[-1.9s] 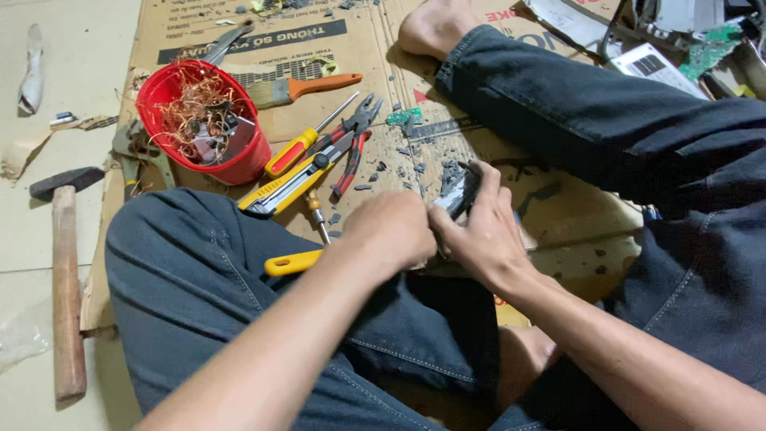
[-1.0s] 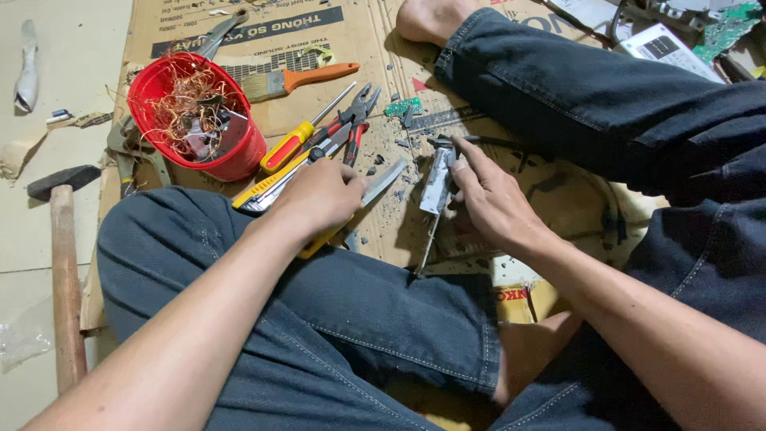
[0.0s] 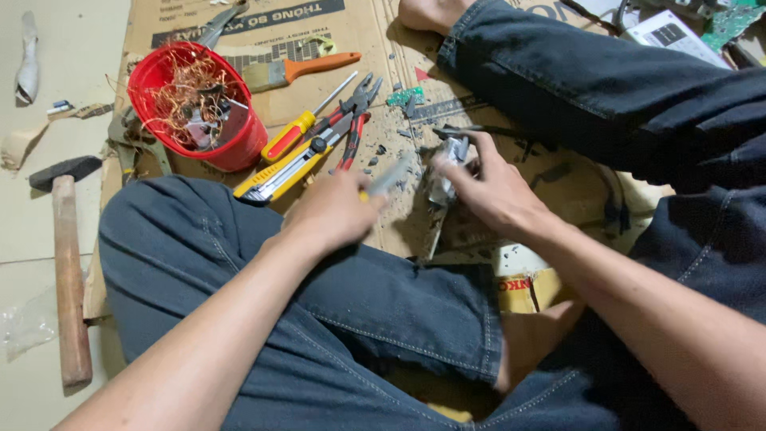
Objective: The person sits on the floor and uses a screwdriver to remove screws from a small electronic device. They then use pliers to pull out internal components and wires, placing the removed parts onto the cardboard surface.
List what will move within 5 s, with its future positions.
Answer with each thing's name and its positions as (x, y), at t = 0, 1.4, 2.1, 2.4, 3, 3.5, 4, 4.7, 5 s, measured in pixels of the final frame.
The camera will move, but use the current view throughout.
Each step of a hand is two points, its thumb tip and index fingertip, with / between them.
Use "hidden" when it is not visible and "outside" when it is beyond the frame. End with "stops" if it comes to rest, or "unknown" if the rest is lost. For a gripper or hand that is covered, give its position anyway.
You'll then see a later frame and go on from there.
yellow-handled knife: (366, 194) (426, 153) stops
left hand: (388, 201)/(372, 190) (407, 208)/(416, 206) (411, 204)/(417, 187) (413, 200)/(423, 189) (412, 202)/(423, 187) (421, 197)/(430, 186) (416, 201)/(436, 189) (426, 193)/(431, 180) (428, 182)/(437, 170)
right hand: (429, 160)/(457, 139) (413, 197)/(453, 127) (416, 193)/(448, 132) (415, 194)/(447, 134) (419, 192)/(449, 132) (421, 195)/(448, 131) (420, 194)/(449, 133) (421, 194)/(448, 133) (428, 194)/(446, 130)

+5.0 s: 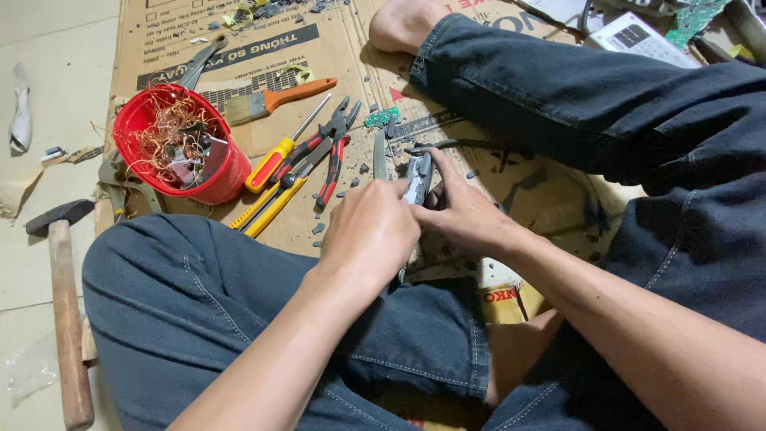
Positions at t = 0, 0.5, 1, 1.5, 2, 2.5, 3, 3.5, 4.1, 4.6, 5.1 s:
left hand: (398, 205)/(409, 190) (397, 217)/(409, 209) (397, 207)/(405, 195) (395, 216)/(407, 204) (371, 234)/(384, 216) (394, 244)/(401, 223) (387, 224)/(394, 205) (384, 219)/(396, 211) (387, 221)/(402, 205) (381, 217)/(395, 198) (405, 192)/(413, 188)
right hand: (406, 212)/(420, 148) (400, 213)/(422, 150) (406, 213)/(423, 149) (402, 212)/(422, 146) (405, 184)/(432, 151) (426, 173)/(425, 157) (413, 188)/(425, 150) (414, 194)/(426, 162) (412, 187)/(423, 152) (413, 187)/(424, 151) (421, 184)/(423, 150)

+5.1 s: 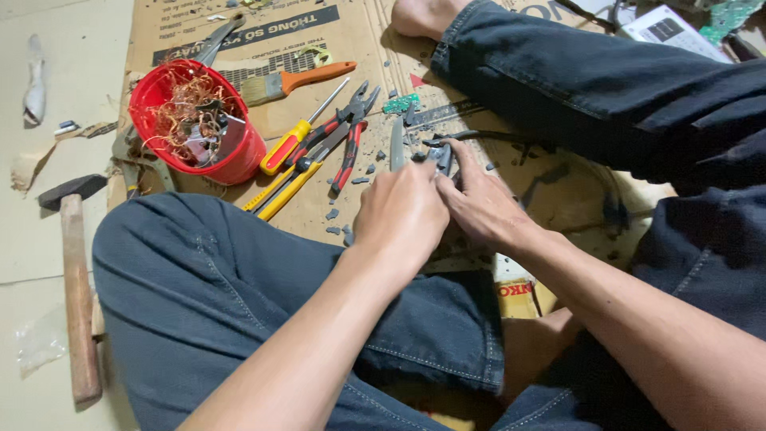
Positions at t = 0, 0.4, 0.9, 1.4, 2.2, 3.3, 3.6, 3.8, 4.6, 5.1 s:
small grey electronic device: (442, 162) (435, 170) (436, 164) (439, 164) (438, 166) (431, 177) (427, 188) (428, 185) (440, 170) (434, 177)
left hand: (427, 182)/(433, 179) (412, 204)/(423, 191) (417, 191)/(426, 181) (420, 187)/(428, 176) (420, 188)/(429, 178) (406, 178)/(413, 174) (424, 220)/(406, 198) (417, 234)/(403, 208) (416, 202)/(429, 195) (411, 210)/(419, 202)
right hand: (440, 176)/(442, 141) (432, 175)/(444, 141) (432, 175)/(441, 141) (431, 176)/(440, 142) (433, 175)/(442, 142) (429, 177)/(444, 142) (427, 170)/(429, 146) (428, 150)/(428, 146) (428, 184)/(437, 142) (420, 189)/(433, 143)

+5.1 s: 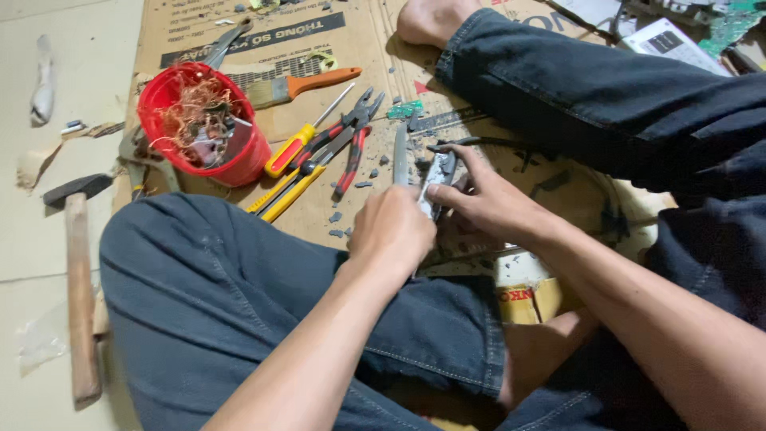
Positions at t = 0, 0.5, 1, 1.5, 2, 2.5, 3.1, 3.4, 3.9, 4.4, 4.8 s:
small grey electronic device: (438, 180) (436, 183) (462, 154) (454, 169) (453, 178) stops
yellow-handled knife: (400, 169) (400, 169) (400, 169) (357, 192) (422, 142) (340, 201) (337, 203) (349, 205) (353, 205) (345, 223) (350, 251)
small amber-handled screwdriver: hidden (378, 190) (438, 193) stops
left hand: (415, 211)/(423, 204) (379, 214)/(379, 207) (382, 189)/(379, 184) (367, 167)/(333, 153) (399, 177)/(397, 188) (417, 178)/(395, 204) (418, 183)/(397, 206) (439, 183)/(407, 205) (436, 186)/(405, 209) (430, 186)/(397, 211) (433, 197)/(405, 228)
right hand: (423, 191)/(437, 146) (415, 221)/(453, 185) (486, 189)/(488, 175) (481, 204)/(486, 196) (472, 208)/(481, 201) stops

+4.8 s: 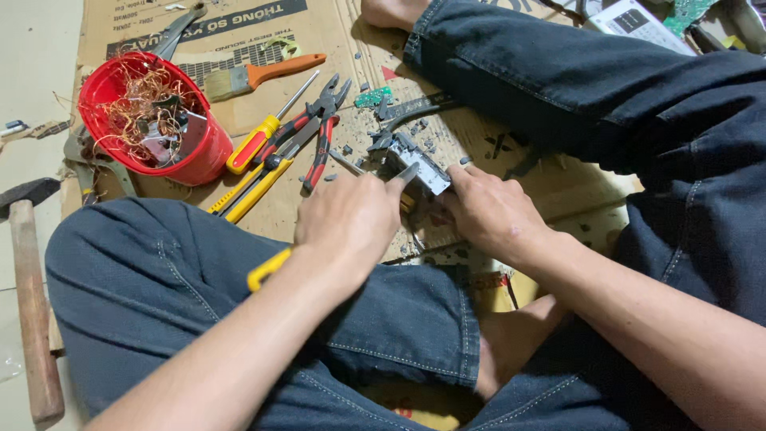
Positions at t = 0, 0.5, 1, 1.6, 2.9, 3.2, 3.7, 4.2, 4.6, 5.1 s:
yellow-handled knife: (278, 265) (400, 177) (273, 260) (269, 246) (277, 252) (267, 219) (277, 246) (274, 277) (267, 255) (264, 231)
left hand: (401, 188)/(375, 221) (398, 187)/(377, 214) (370, 198)/(377, 201) (364, 197)/(373, 196) (384, 204)/(390, 196) (369, 176)/(380, 174) (387, 199)/(393, 200) (395, 202)/(397, 211) (384, 192)/(384, 197) (383, 171)/(380, 181)

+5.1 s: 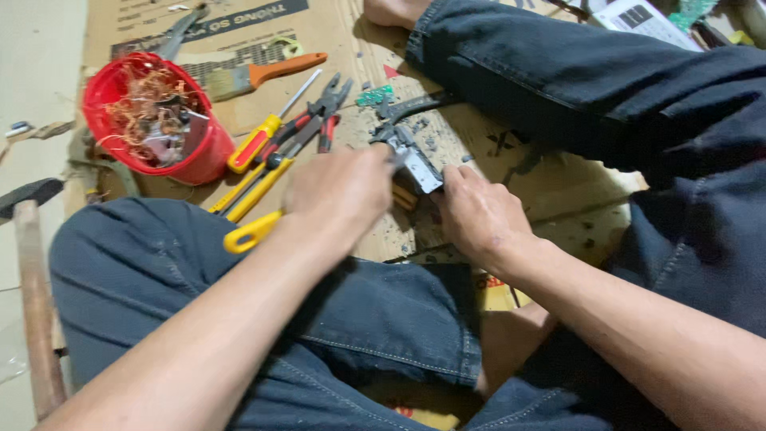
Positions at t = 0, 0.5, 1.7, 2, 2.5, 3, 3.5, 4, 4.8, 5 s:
yellow-handled knife: (264, 229) (253, 201) (272, 202) (272, 214) (282, 214) (279, 223) (291, 223) (291, 230) (281, 225) (273, 223)
left hand: (383, 168)/(380, 178) (367, 176)/(376, 175) (381, 167)/(383, 171) (373, 175)/(382, 177) (377, 173)/(388, 172) (374, 179)/(386, 179) (386, 172)/(390, 181) (383, 172)/(386, 175) stops

